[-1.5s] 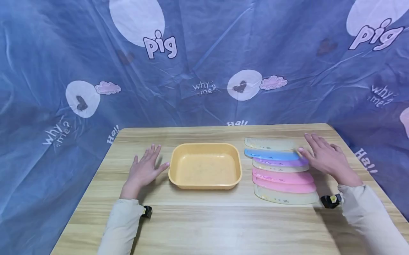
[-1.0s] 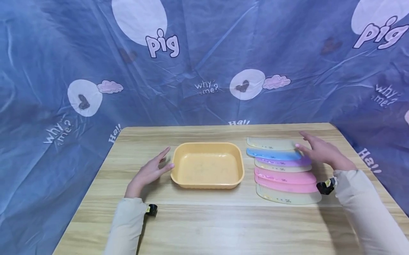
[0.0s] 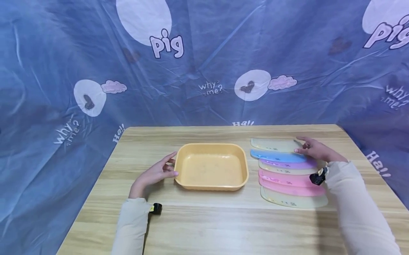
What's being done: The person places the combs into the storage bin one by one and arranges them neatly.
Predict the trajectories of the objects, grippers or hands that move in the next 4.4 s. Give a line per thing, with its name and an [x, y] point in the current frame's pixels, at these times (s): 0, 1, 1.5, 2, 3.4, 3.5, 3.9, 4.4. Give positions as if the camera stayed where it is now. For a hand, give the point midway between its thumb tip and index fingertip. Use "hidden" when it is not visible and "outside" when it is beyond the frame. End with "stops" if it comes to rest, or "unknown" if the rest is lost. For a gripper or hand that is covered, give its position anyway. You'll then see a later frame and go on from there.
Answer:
translucent cream comb: [277, 145] [277, 145] [280, 144] [282, 144] [264, 136] [260, 137] [247, 142] [230, 152]
right hand: [302, 145] [304, 147] [306, 150] [308, 149] [298, 137] [294, 137] [280, 140] [261, 148]

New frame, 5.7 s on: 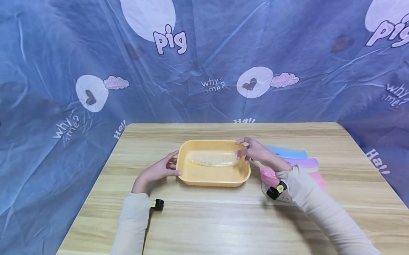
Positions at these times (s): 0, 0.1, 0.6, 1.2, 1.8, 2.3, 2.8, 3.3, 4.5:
right hand: [241, 149] [242, 149] [248, 147] [267, 143] [288, 141] [298, 146] [304, 151] [305, 154] [307, 158]

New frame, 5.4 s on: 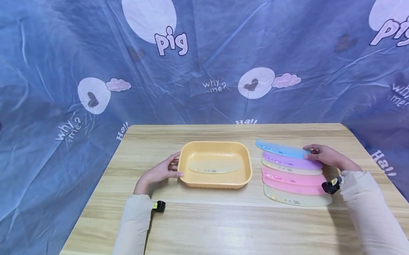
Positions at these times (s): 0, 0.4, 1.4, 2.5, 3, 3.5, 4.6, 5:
blue comb: [283, 149] [284, 149] [289, 148] [284, 141] [271, 140] [249, 152] [226, 173] [224, 173]
right hand: [311, 154] [312, 155] [317, 154] [318, 143] [306, 142] [284, 148] [254, 168] [252, 170]

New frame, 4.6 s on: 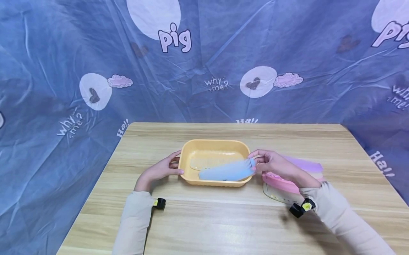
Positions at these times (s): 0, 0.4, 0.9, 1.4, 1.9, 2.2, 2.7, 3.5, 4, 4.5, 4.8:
blue comb: [228, 171] [225, 171] [219, 173] [216, 172] stops
right hand: [255, 166] [254, 168] [248, 171] [249, 171] [250, 170] [249, 168] [241, 165] [225, 166] [223, 170] stops

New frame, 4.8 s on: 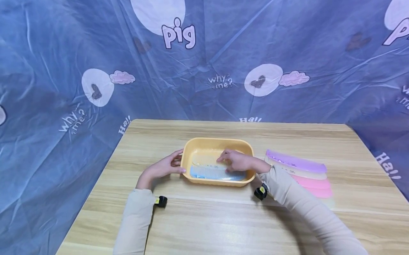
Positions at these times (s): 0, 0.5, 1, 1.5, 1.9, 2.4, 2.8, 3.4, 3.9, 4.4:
right hand: [225, 168] [225, 168] [225, 167] [226, 167] [230, 163] [238, 157] [251, 150] [283, 143] [301, 143] [322, 150]

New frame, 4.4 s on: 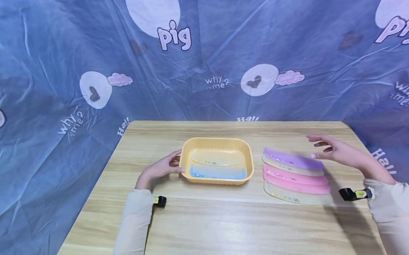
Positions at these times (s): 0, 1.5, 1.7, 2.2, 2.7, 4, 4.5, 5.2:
purple comb: [293, 159] [293, 159] [293, 159] [295, 157] [294, 158] [295, 156] [296, 155] [298, 150]
right hand: [318, 147] [328, 167] [328, 167] [327, 165] [326, 165] [331, 169] [334, 167] [337, 161]

